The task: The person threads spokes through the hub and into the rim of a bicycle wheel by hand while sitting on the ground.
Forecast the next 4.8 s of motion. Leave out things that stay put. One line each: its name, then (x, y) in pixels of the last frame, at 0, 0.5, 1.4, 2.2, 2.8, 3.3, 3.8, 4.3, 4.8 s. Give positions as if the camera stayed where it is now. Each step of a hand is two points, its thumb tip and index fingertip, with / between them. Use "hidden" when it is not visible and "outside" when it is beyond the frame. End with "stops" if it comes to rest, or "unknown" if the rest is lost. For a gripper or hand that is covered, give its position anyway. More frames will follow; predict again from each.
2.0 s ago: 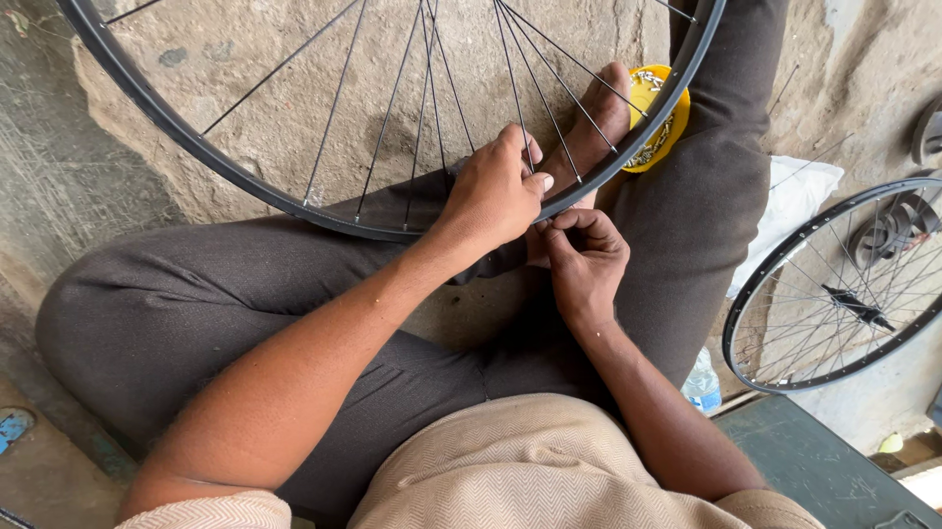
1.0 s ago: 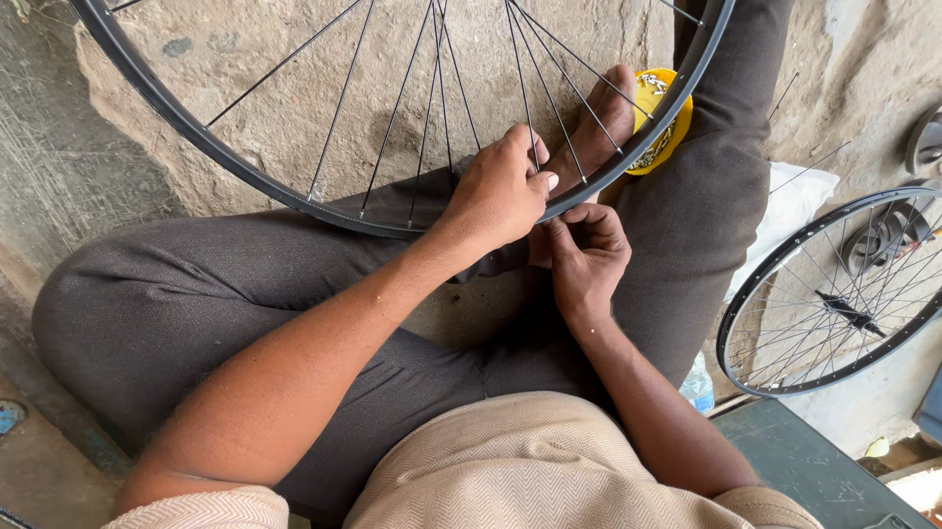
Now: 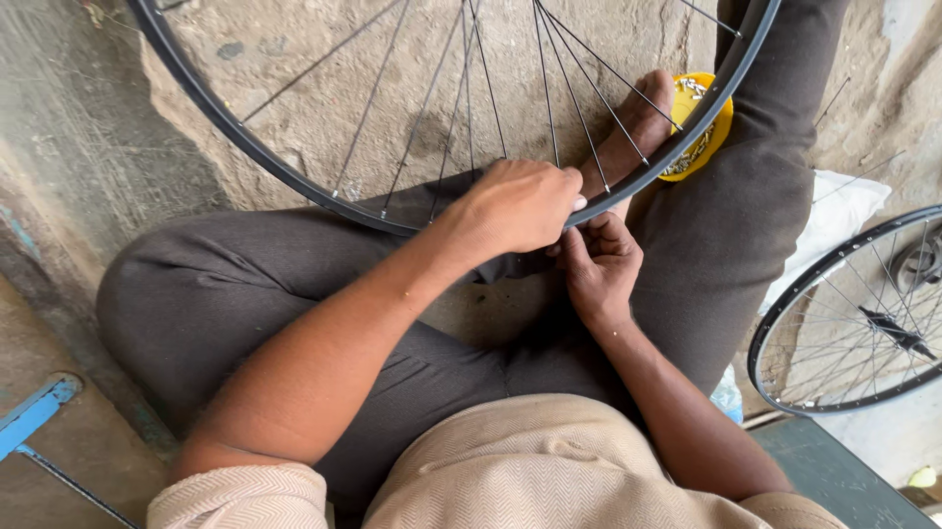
left hand: (575, 207)/(555, 198) (549, 218)/(558, 199) (568, 205)/(555, 200) (570, 202)/(557, 199) (558, 213)/(552, 198) (562, 198)/(557, 189) stops

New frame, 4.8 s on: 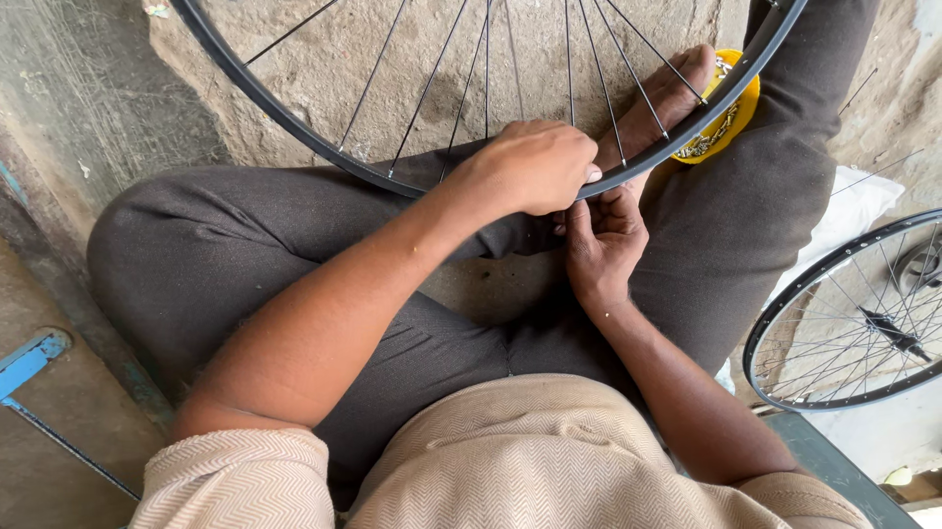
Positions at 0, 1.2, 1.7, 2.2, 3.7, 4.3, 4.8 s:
black spoked bicycle wheel: (489, 44) (487, 37) (479, 68) (476, 68) (472, 66) (479, 60) (478, 53)
left hand: (585, 180)/(560, 182) (588, 172)/(575, 170) (580, 170)/(572, 176) (577, 169)/(573, 172) (572, 182)/(566, 172) (585, 179)/(575, 172) (593, 178)/(574, 181)

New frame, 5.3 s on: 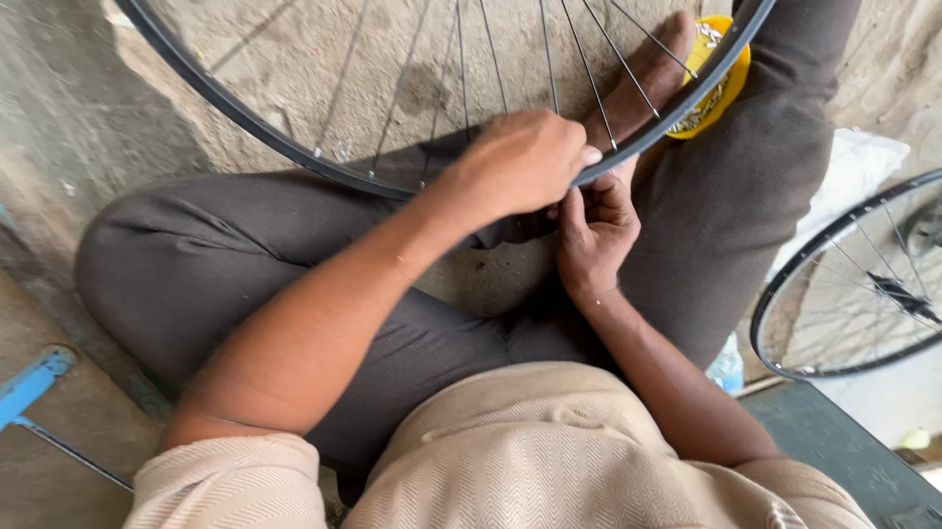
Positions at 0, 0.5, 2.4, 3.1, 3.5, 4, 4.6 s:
black spoked bicycle wheel: (449, 41) (437, 42) outside outside outside outside (451, 12)
thin black spoke: hidden hidden hidden (562, 51) (514, 82) (513, 79) (585, 92)
left hand: (578, 163)/(559, 169) (576, 163)/(554, 169) outside outside outside/(522, 15) (504, 5)/(513, 18) (575, 82)/(577, 78)
right hand: (570, 184)/(572, 183) (565, 183)/(567, 186) (486, 237)/(508, 220) (561, 124)/(560, 121) outside outside (779, 146)/(768, 136)

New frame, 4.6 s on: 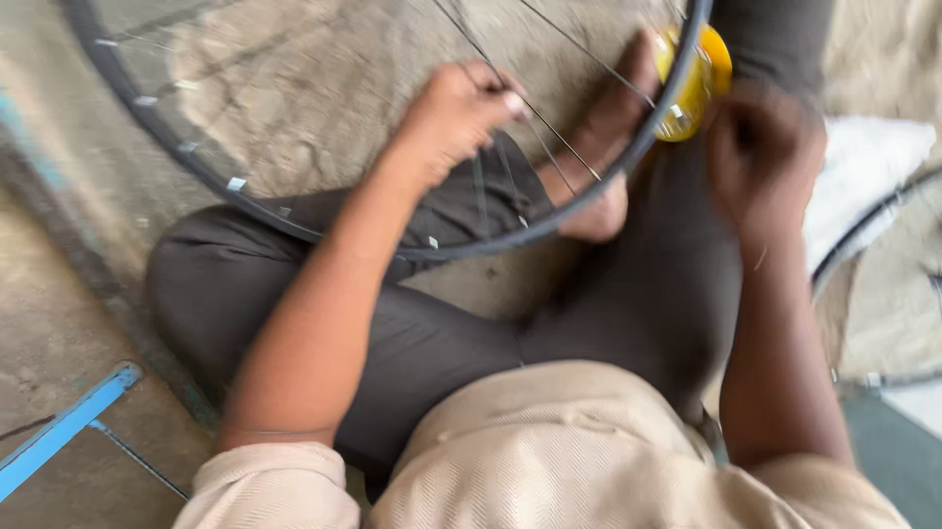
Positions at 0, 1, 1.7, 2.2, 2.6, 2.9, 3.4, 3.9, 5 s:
black spoked bicycle wheel: (397, 59) (400, 89) (392, 107) (387, 106) (389, 96) (388, 89) (389, 60) (406, 21) outside
thin black spoke: (527, 106) hidden (532, 103) (532, 100) (526, 94) (526, 94) (517, 78) (505, 58) (504, 40)
left hand: (514, 99)/(519, 96) (558, 145)/(552, 119) (564, 149)/(558, 135) (567, 146)/(561, 121) (568, 151)/(556, 121) (568, 151)/(557, 124) (578, 152)/(564, 124) (588, 150)/(558, 124) (591, 153)/(563, 126)
right hand: (720, 128)/(706, 120) (655, 106)/(666, 109) (770, 168)/(747, 152) (627, 199)/(624, 190) (586, 178)/(605, 172) (589, 176)/(604, 173) (589, 176)/(607, 171) (658, 149)/(662, 142) (647, 111)/(662, 106)

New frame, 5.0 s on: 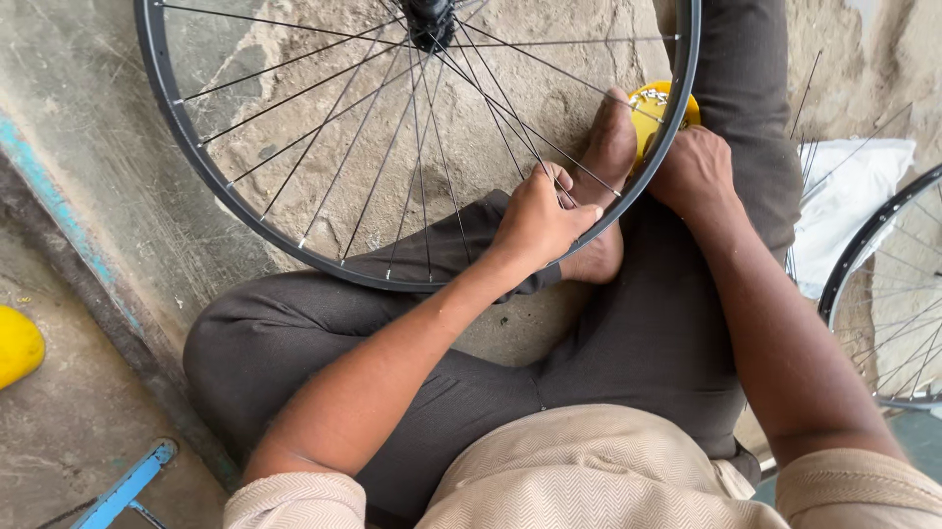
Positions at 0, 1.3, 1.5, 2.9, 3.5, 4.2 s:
black spoked bicycle wheel: (421, 66) (434, 74) (444, 93) (432, 150) (424, 149) (424, 147)
thin black spoke: (503, 121) (493, 144) hidden (545, 142) stops
small silver spoke nipple: hidden (682, 194) (635, 237) (608, 244) stops
left hand: (593, 211)/(565, 187) (516, 241)/(511, 243) (569, 217)/(560, 218) (590, 197)/(580, 198) stops
right hand: (643, 163)/(657, 158) (689, 197)/(686, 183) (651, 246)/(647, 232) (606, 243)/(618, 245) (604, 242)/(611, 245) (606, 243)/(610, 247)

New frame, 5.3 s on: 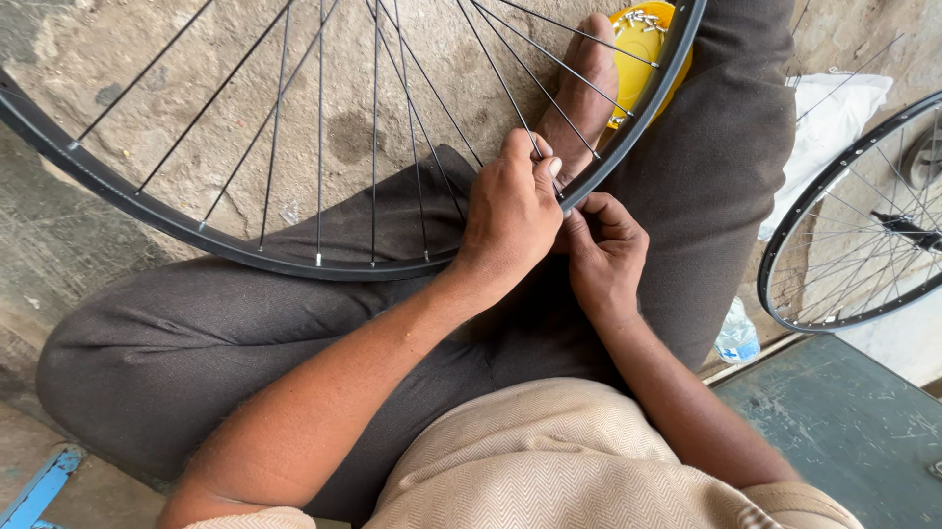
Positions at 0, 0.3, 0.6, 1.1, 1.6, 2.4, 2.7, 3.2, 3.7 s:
left hand: (556, 158)/(544, 155) (557, 157)/(544, 149) (552, 140)/(535, 131) (561, 139)/(549, 141) (541, 178)/(539, 133) (541, 185)/(538, 141) (541, 187)/(541, 143) (545, 187)/(540, 150) (544, 189)/(542, 141)

